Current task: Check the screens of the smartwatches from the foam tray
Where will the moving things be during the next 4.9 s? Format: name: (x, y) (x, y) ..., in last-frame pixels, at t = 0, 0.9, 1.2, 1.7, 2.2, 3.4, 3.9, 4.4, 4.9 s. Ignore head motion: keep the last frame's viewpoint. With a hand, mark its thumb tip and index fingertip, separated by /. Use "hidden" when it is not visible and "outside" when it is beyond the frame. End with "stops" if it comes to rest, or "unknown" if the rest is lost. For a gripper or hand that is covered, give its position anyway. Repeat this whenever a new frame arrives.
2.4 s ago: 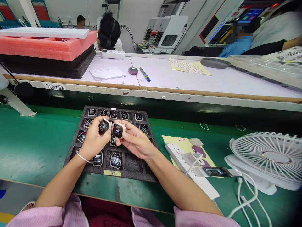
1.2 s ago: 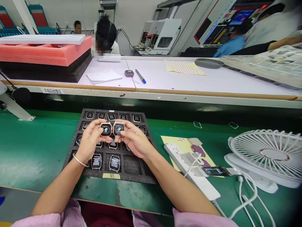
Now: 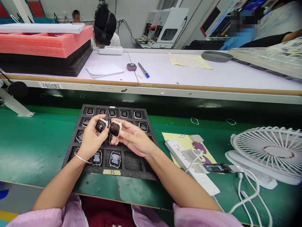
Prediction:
smartwatch with pale case: (101, 125) (102, 126) (102, 126) (102, 126) (102, 127) (101, 126) (106, 125) (108, 127) (108, 128)
left hand: (109, 129)/(105, 117) (109, 130)/(107, 118) (110, 130)/(107, 117) (110, 131)/(107, 118) (110, 131)/(108, 118) (110, 129)/(105, 116) (107, 123)/(105, 117) (109, 129)/(107, 120) (110, 130)/(107, 121)

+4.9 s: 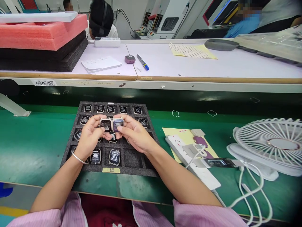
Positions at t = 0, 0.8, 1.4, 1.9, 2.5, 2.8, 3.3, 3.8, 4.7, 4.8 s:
smartwatch with pale case: (106, 125) (107, 125) (108, 127) (107, 127) (107, 126) (106, 124) (85, 143) hidden (96, 114) (98, 115)
smartwatch with pale case: (118, 125) (118, 124) (120, 125) (119, 125) (118, 125) (118, 123) (118, 145) hidden (115, 115) (116, 114)
right hand: (116, 128)/(114, 118) (115, 132)/(114, 118) (115, 125)/(115, 119) (116, 130)/(114, 119) (116, 129)/(114, 118) (116, 128)/(114, 117) (116, 161)/(109, 126) unknown

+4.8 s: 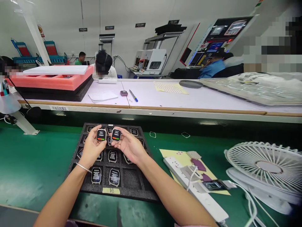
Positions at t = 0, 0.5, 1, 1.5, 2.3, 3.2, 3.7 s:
smartwatch with pale case: (101, 134) (104, 135) (104, 136) (105, 136) (104, 136) (105, 137) (107, 139)
left hand: (109, 142)/(102, 127) (107, 141)/(102, 125) (107, 142)/(103, 127) (107, 143)/(104, 128) (106, 143)/(104, 128) (109, 142)/(105, 129) (109, 140)/(107, 131)
right hand: (118, 130)/(115, 129) (117, 142)/(115, 129) (117, 141)/(115, 129) (117, 141)/(115, 129) (117, 142)/(115, 129) (114, 142)/(114, 129) (115, 139)/(116, 131)

